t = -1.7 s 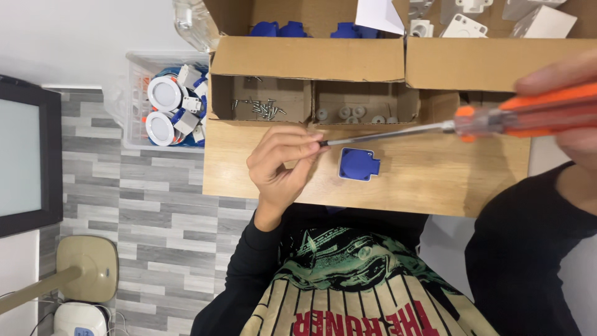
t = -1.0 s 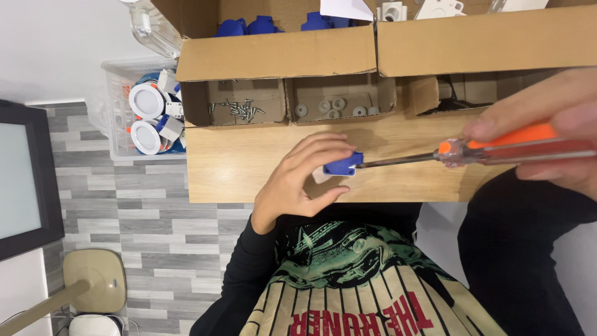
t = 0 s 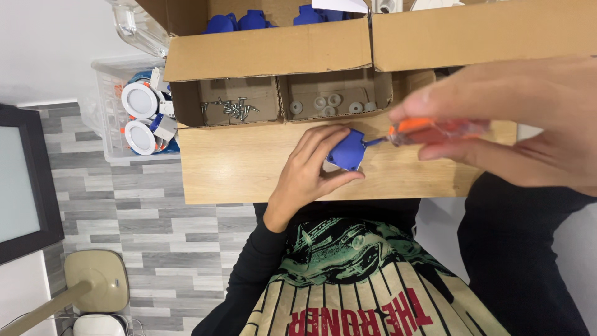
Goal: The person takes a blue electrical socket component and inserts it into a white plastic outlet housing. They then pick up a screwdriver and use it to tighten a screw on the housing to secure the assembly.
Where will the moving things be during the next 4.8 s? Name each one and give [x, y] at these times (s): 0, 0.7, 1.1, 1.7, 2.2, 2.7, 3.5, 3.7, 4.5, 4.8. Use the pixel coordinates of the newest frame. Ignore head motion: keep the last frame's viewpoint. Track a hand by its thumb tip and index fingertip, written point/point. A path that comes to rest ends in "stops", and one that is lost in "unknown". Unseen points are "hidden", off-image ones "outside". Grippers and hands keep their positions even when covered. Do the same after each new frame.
orange-handled screwdriver: [420, 133] [426, 106] [435, 136] [414, 121] [419, 127] [413, 128] [421, 133] [436, 137] [425, 130] [449, 152]
right hand: [422, 159]/[386, 121] [380, 140]/[444, 107] [472, 133]/[401, 110] [391, 178]/[407, 84] [410, 165]/[397, 91] [384, 169]/[387, 107] [372, 182]/[387, 115] [451, 153]/[402, 122] [390, 179]/[397, 103] [497, 136]/[407, 141]

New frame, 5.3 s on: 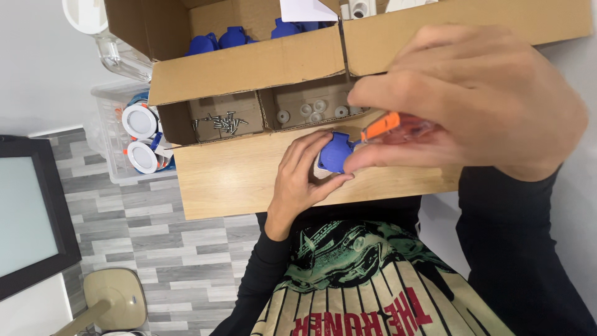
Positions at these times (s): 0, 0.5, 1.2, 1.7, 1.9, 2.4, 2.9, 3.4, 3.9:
orange-handled screwdriver: [384, 128] [394, 137] [392, 165] [376, 128] [369, 132] [400, 146] [348, 126] [239, 123] [235, 120]
blue socket in white housing: [334, 154] [335, 154] [337, 157] [340, 157] [341, 158] [340, 160] [335, 161] stops
small metal screw: [351, 145] [355, 148] hidden hidden hidden hidden [343, 165] stops
left hand: [355, 177]/[330, 136] [353, 176]/[329, 137] [354, 175]/[330, 137] [359, 177]/[331, 140] [361, 176]/[332, 142] [360, 175]/[330, 144] [356, 177]/[325, 144] [352, 178]/[322, 151] [350, 179]/[324, 145]
right hand: [345, 169]/[365, 96] [419, 132]/[352, 137] [411, 151]/[340, 163] [370, 153]/[364, 114] [365, 152]/[358, 122] [400, 161]/[384, 127] [355, 145]/[376, 112] [260, 132]/[248, 123] [245, 129]/[239, 118]

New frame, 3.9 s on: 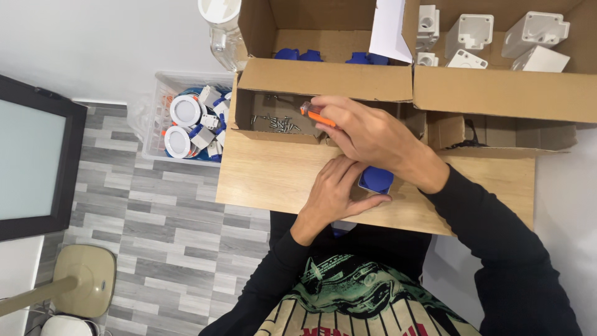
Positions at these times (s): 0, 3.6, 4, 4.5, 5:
orange-handled screwdriver: [315, 114] hidden hidden hidden [572, 157]
blue socket in white housing: [376, 180] [389, 179] stops
small metal screw: hidden [435, 68] [437, 66] [401, 151] [388, 180]
left hand: [388, 198]/[372, 162] [428, 77]/[429, 76] [428, 68]/[433, 74] [473, 125]/[468, 78] [455, 162]/[455, 101]

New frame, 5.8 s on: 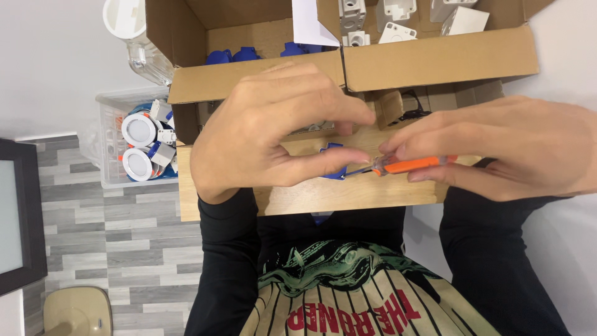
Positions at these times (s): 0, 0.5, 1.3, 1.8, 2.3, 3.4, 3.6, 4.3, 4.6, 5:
orange-handled screwdriver: [399, 165] [386, 164] [398, 135] [390, 141] [416, 146] [390, 128] [388, 120] [388, 140] [375, 115] [372, 119]
blue socket in white housing: [333, 166] [333, 166] [342, 169] [342, 174] [339, 164] [344, 161] stops
small metal screw: [342, 176] [346, 172] [364, 168] [363, 164] [356, 146] [367, 142] hidden hidden hidden hidden
left hand: [370, 158]/[366, 126] [310, 188]/[329, 155] [350, 192]/[343, 148] [341, 194]/[358, 168] [350, 192]/[354, 156] [342, 184]/[351, 151] [342, 182]/[353, 150] [342, 184]/[352, 150] [340, 182]/[355, 148] [342, 183]/[350, 153]
right hand: [439, 169]/[398, 158] [416, 173]/[375, 138] [401, 157]/[356, 92] [371, 181]/[356, 103] [429, 152]/[381, 145] [398, 143]/[365, 126] [368, 142]/[383, 106] [401, 149]/[355, 130] [355, 131]/[365, 94] [386, 125]/[345, 93]

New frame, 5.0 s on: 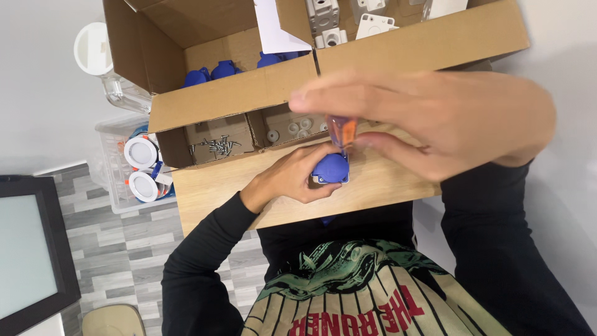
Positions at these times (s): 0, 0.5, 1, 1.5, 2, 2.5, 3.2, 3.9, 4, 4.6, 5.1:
orange-handled screwdriver: [342, 133] [346, 151] [353, 133] [356, 149] [363, 156] [370, 163] [355, 148] [359, 143] [363, 144] [356, 153] [353, 138]
right hand: [360, 135]/[308, 111] [362, 163]/[318, 140] [332, 156]/[321, 120] [374, 151]/[324, 145] [324, 183]/[319, 143] [375, 171]/[337, 159] [367, 156]/[309, 139] [367, 154]/[318, 138] [380, 146]/[319, 138] [361, 164]/[328, 143] [352, 152]/[338, 117]

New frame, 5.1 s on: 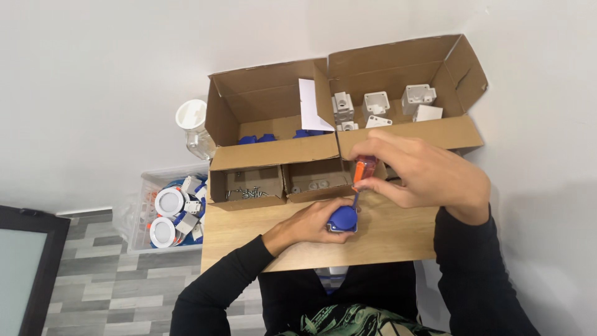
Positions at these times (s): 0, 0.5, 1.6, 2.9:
orange-handled screwdriver: [362, 175] [371, 176] [258, 178] [386, 209]
blue socket in white housing: [342, 219] [344, 219] [345, 223] [323, 242]
small metal screw: [354, 208] [341, 205] hidden hidden
left hand: [351, 237]/[356, 205] [352, 237]/[354, 201] [348, 240]/[352, 205] [319, 262]/[316, 257]
right hand: [361, 184]/[353, 160] [382, 189]/[370, 158] [274, 187]/[269, 181] [417, 217]/[448, 212]

